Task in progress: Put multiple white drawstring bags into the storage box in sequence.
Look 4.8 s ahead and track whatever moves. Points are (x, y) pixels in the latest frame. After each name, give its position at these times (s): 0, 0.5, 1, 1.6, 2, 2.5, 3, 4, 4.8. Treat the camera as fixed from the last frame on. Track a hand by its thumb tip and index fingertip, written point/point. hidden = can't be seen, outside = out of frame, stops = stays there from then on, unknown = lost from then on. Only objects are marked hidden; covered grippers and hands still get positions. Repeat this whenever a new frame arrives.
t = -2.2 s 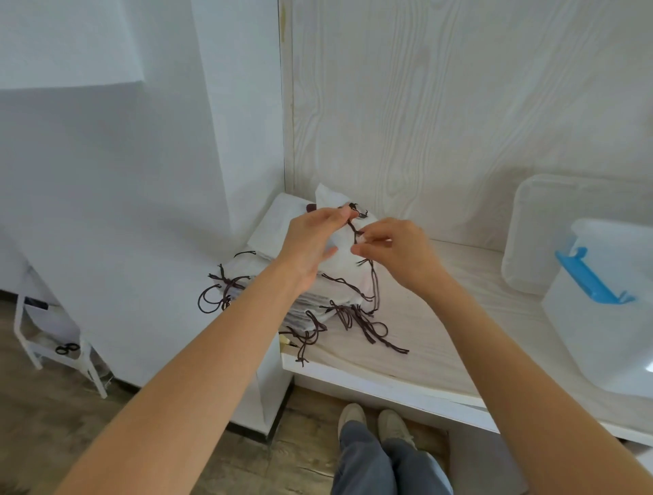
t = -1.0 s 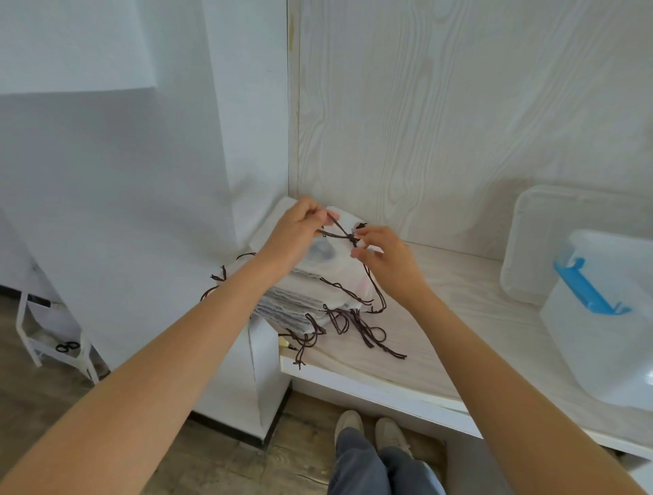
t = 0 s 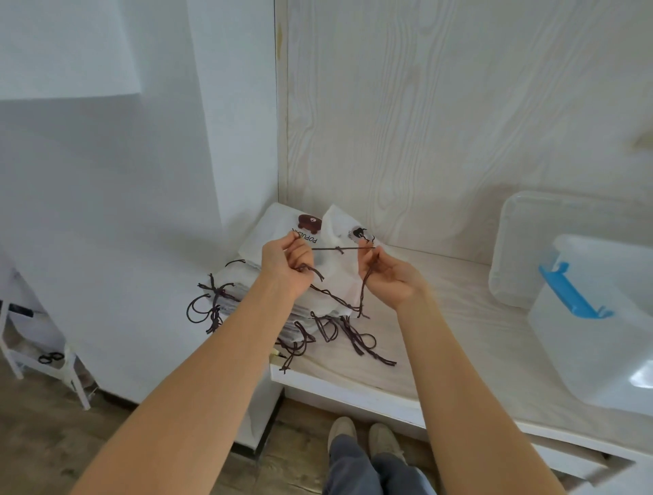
white drawstring bag with brown bear print: (341, 237) (341, 250) (338, 256) (344, 250) (362, 258) (357, 264) (353, 265) stops
left hand: (298, 234)/(294, 239) (350, 209)/(349, 217) (361, 214)/(359, 221) (354, 221)/(352, 224) (353, 220)/(354, 220) (335, 240)/(342, 237) (330, 245)/(343, 234) (349, 241)/(350, 244) (346, 244)/(344, 243)
right hand: (369, 249)/(368, 241) (358, 228)/(353, 237) (346, 249)/(334, 247) (344, 260)/(337, 261) (353, 251)/(342, 254) (354, 259)/(347, 248) (354, 244)/(349, 244) (356, 243)/(358, 237) (353, 248)/(361, 256)

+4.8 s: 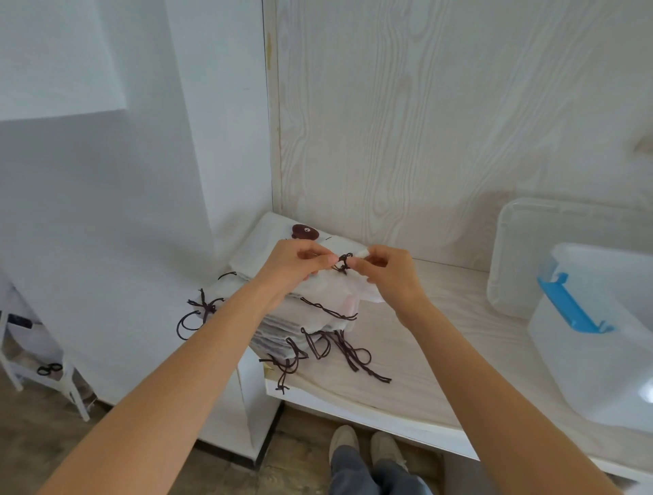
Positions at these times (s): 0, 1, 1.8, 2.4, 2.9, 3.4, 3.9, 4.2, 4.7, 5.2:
white drawstring bag with brown bear print: (345, 280) (349, 281) (422, 231) outside outside hidden hidden hidden hidden hidden
white drawstring bag with brown bear print: (271, 243) (271, 243) (271, 243) (271, 243) (271, 243) (271, 243) (271, 243) (271, 243) (301, 249) (305, 250)
left hand: (338, 257)/(336, 256) (324, 250)/(324, 252) (382, 218)/(396, 259) outside/(640, 179) outside/(619, 278) outside/(623, 271) (384, 205)/(389, 204) (300, 246)/(311, 237) (308, 274)/(309, 262) (281, 278)/(279, 274)
right hand: (346, 260)/(354, 268) (348, 257)/(365, 251) (469, 175)/(448, 179) outside outside outside (442, 257)/(434, 233) (329, 279)/(332, 259) (324, 273)/(324, 282) (341, 279)/(338, 270)

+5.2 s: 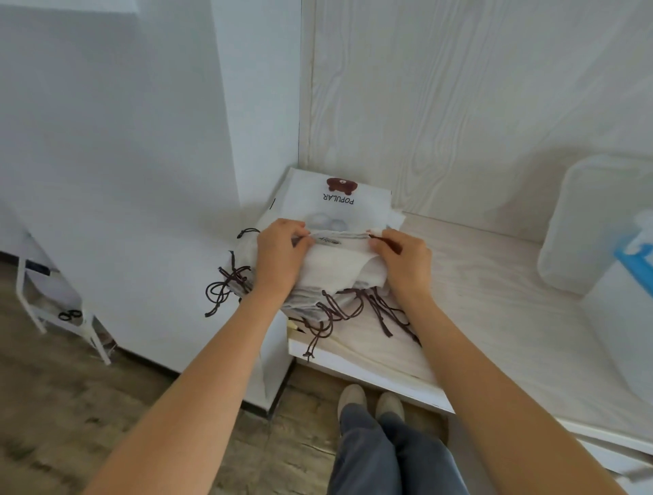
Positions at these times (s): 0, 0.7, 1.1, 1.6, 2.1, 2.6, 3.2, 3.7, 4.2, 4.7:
white drawstring bag with brown bear print: (333, 207) (337, 202) (338, 192) (345, 199) (348, 198) (343, 198) (354, 190) (344, 189) (339, 183) (346, 192)
left hand: (310, 235)/(307, 230) (298, 224)/(302, 224) (282, 195)/(290, 188) (321, 198)/(319, 205) (280, 224)/(312, 214) (326, 210)/(326, 224) (351, 184)/(368, 198) (361, 185)/(365, 205) (355, 198)/(374, 196) (336, 195)/(332, 196)
right hand: (376, 239)/(373, 229) (396, 231)/(392, 234) (402, 220)/(396, 211) (405, 222)/(392, 218) (412, 221)/(399, 223) (370, 233)/(377, 244) (350, 221)/(342, 216) (356, 233)/(357, 231) (360, 228)/(363, 231) (372, 218)/(375, 221)

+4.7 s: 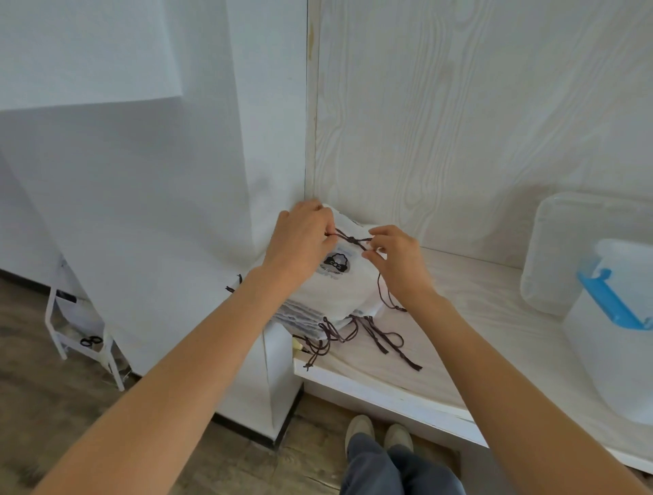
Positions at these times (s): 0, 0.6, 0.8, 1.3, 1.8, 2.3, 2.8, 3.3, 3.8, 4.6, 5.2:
left hand: (333, 230)/(330, 231) (332, 215)/(338, 222) (334, 226)/(350, 231) (343, 226)/(356, 244) (362, 203)/(354, 219) (363, 203)/(362, 217) (342, 212)/(350, 202) (343, 234)/(346, 231) (324, 229)/(329, 227) (341, 238)/(345, 228) (336, 231)/(340, 229)
right hand: (366, 249)/(368, 252) (364, 250)/(361, 254) (374, 244)/(373, 244) (382, 220)/(372, 227) (343, 243)/(344, 239) (353, 250)/(349, 254) (345, 246)/(340, 251) (348, 234)/(342, 238) (345, 241)/(340, 235) (347, 235)/(345, 236) (344, 239)/(342, 237)

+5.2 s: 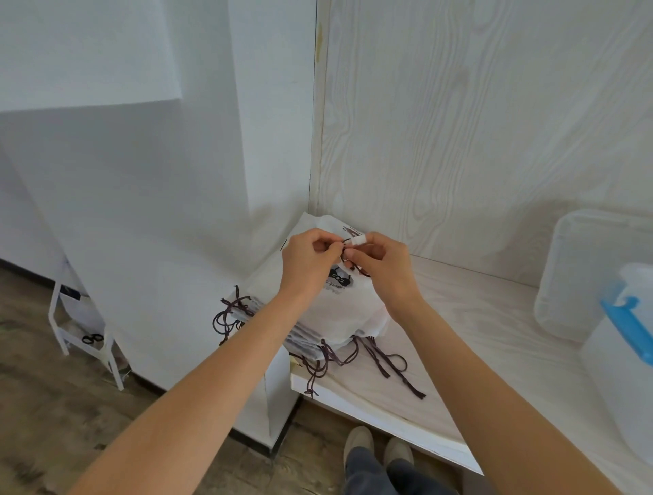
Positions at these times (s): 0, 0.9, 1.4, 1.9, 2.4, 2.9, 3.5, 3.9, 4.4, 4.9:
white drawstring bag with brown bear print: (337, 231) (339, 231) (339, 230) (336, 230) (337, 230) (343, 238) (350, 235) (377, 232) (469, 242) outside
left hand: (339, 243)/(344, 241) (341, 246)/(348, 254) (345, 249)/(354, 251) (342, 247)/(352, 251) (337, 239)/(343, 241) (312, 238)/(316, 243) (329, 228)/(333, 231) (368, 203)/(358, 197) (468, 215)/(451, 255) outside/(608, 211)
right hand: (347, 252)/(345, 250) (359, 249)/(354, 235) (352, 254)/(355, 235) (339, 254)/(349, 243) (354, 238)/(358, 242) (379, 247)/(377, 254) (354, 247)/(371, 225) (392, 207)/(392, 198) (508, 166)/(515, 163) outside

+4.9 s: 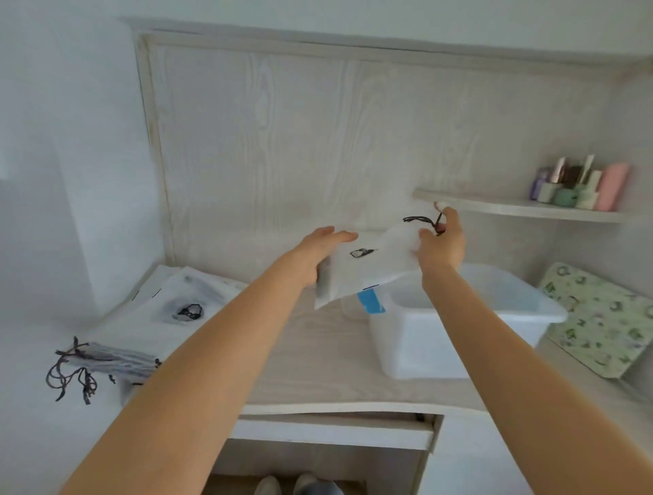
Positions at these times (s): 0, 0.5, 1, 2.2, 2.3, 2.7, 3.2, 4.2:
white drawstring bag with brown bear print: (367, 263) (444, 285) hidden hidden hidden hidden hidden hidden
white drawstring bag with black print: (173, 316) (173, 316) (173, 316) (173, 316) (175, 312) (167, 310) (171, 299) (173, 297)
left hand: (359, 235)/(336, 229) (431, 279)/(393, 256) (427, 283)/(407, 268) (161, 317)/(166, 324) (154, 311)/(164, 325) (157, 320)/(160, 317) (134, 309)/(134, 302) (108, 318)/(101, 311)
right hand: (427, 231)/(434, 205) (475, 268)/(488, 254) (449, 287)/(447, 271) (141, 367)/(156, 333) (149, 350)/(157, 346) (184, 314)/(180, 330) (200, 307)/(194, 312) (220, 302)/(212, 296)

